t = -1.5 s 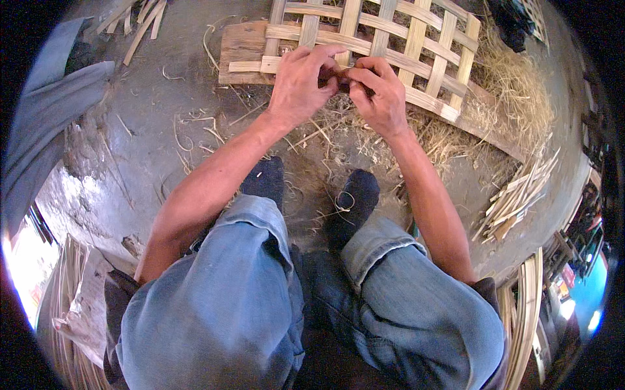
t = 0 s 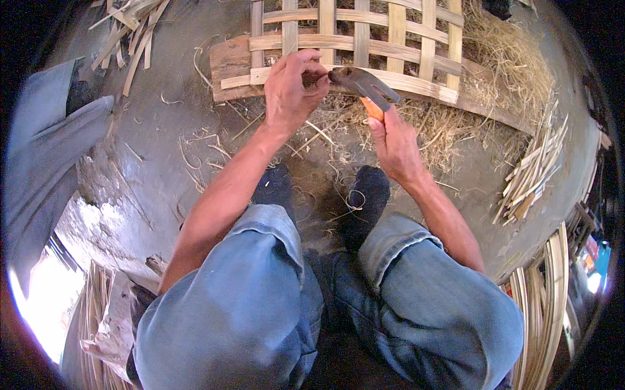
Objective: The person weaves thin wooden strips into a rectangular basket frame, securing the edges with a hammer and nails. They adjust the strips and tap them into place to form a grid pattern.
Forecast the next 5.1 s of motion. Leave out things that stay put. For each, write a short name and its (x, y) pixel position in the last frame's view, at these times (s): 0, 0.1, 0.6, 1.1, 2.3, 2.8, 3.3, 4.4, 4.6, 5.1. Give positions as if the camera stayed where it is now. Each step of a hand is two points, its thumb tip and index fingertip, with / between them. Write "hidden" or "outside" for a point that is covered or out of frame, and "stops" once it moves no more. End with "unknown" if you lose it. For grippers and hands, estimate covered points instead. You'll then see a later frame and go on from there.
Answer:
claw hammer with orange and green handle: (370, 103) (370, 104) (368, 101) (372, 100) hidden hidden (358, 135) (354, 116) (343, 112) (349, 108)
left hand: (324, 82)/(320, 68) (323, 79)/(318, 64) (325, 78)/(316, 54) (323, 79)/(315, 57) (325, 77)/(319, 58) (330, 79)/(325, 58) (315, 84)/(317, 63) stops
right hand: (368, 119)/(377, 113) (366, 120)/(375, 115) (364, 113)/(376, 111) (368, 113)/(376, 100) unknown

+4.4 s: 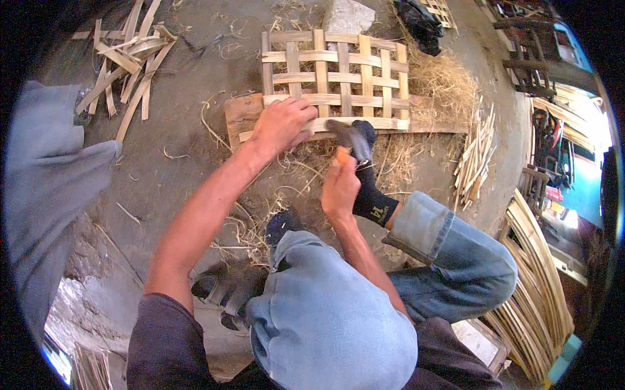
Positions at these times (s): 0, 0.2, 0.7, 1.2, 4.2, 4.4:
claw hammer with orange and green handle: (343, 155) (336, 153) (343, 149) (343, 146) (415, 200) (415, 200)
left hand: (310, 133)/(309, 118) (308, 132)/(309, 118) (311, 131)/(312, 116) (309, 130)/(311, 116) (275, 155)/(270, 141) (280, 151)/(276, 138)
right hand: (337, 165)/(341, 156) (329, 159)/(333, 156) (336, 154)/(340, 158) (336, 154)/(342, 154) (418, 19)/(424, 19) (426, 18)/(429, 18)

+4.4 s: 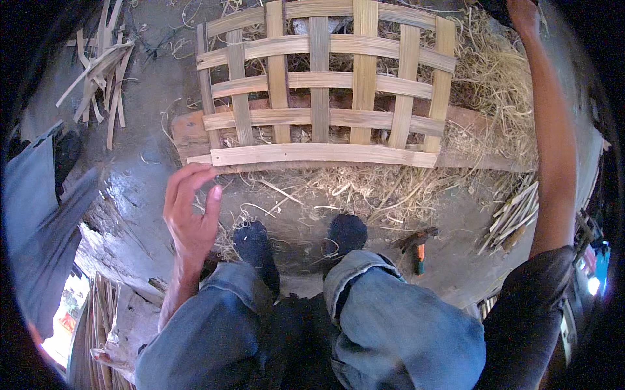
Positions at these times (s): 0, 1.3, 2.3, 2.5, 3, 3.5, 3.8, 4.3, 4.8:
claw hammer with orange and green handle: (420, 251) (420, 251) (420, 251) (420, 251) (420, 251) (420, 251) (420, 251) (426, 245) (398, 195)
small metal nail: hidden (376, 151) (362, 143) (362, 144) (361, 142) (358, 146) (360, 146) stops
left hand: (216, 186)/(210, 173) (342, 176)/(343, 161) (348, 153)/(350, 140) (348, 153)/(349, 140) (352, 149)/(357, 133) (355, 148)/(364, 131) (354, 140)/(362, 123) (360, 144)/(367, 128) (356, 145)/(364, 126)
right hand: outside (383, 150)/(382, 142) (370, 145)/(374, 141) (370, 144)/(373, 142) (372, 149)/(369, 143) (360, 157)/(366, 149) (428, 216)/(440, 211) (422, 252)/(431, 247) (390, 198)/(394, 187)

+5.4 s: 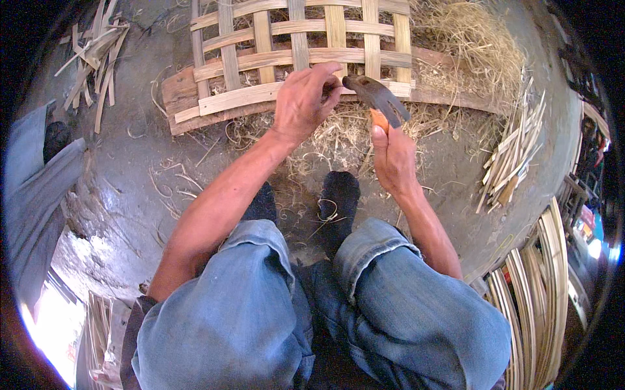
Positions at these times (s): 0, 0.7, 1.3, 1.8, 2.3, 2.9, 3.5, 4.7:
claw hammer with orange and green handle: (378, 117) (508, 83) outside (369, 139) (370, 129) (383, 134) (387, 135) (424, 81)
left hand: (336, 89)/(339, 66) (336, 94)/(337, 60) (343, 95)/(343, 62) (326, 97)/(335, 60) (322, 99)/(331, 63) (325, 98)/(332, 62) stops
right hand: (373, 128)/(378, 118) (504, 101)/(490, 84) unknown

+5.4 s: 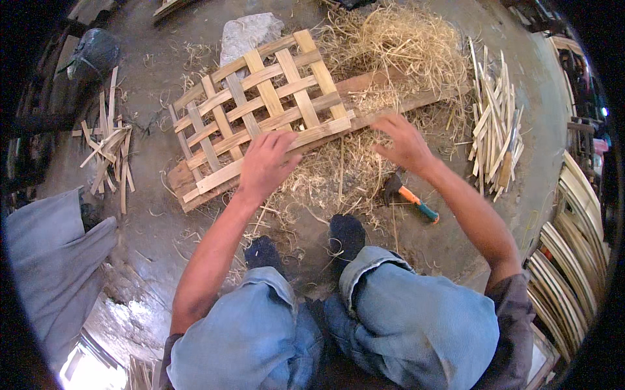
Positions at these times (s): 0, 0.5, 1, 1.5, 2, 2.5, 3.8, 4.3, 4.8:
woven bamboo lattice panel: (256, 110) (260, 112) (260, 107) (260, 107) (252, 112) (251, 115) (256, 110) (242, 118) (252, 108)
left hand: (297, 158)/(294, 134) (331, 139)/(328, 125) (245, 156)/(232, 136) (165, 181)/(160, 173) (192, 144)/(189, 148) (186, 151)/(181, 157) (191, 148)/(184, 150) (174, 149)/(173, 144) (191, 143)/(186, 138)
right hand: (376, 150)/(374, 126) (354, 134)/(351, 117) outside outside (321, 79)/(330, 78) (338, 79)/(339, 80) (339, 87)/(341, 74) (353, 90)/(357, 70) (345, 77)/(347, 70)

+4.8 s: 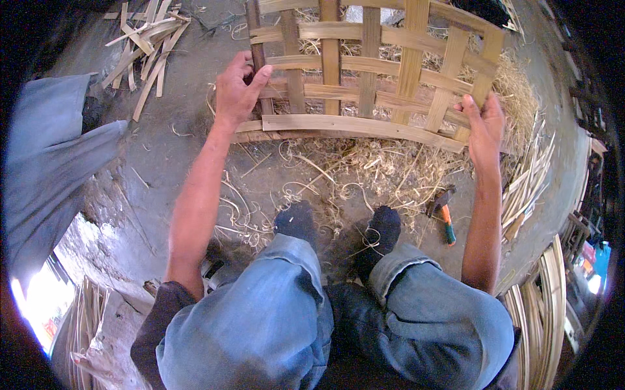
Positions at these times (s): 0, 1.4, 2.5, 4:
woven bamboo lattice panel: (369, 68) (365, 83) (365, 83) (328, 73)
left hand: (268, 67)/(260, 59) (258, 77)/(245, 58) (294, 140)/(293, 125) (325, 135)/(328, 115)
right hand: (466, 96)/(467, 90) (492, 78)/(492, 72) (475, 11)/(476, 9) (469, 352)/(448, 347)

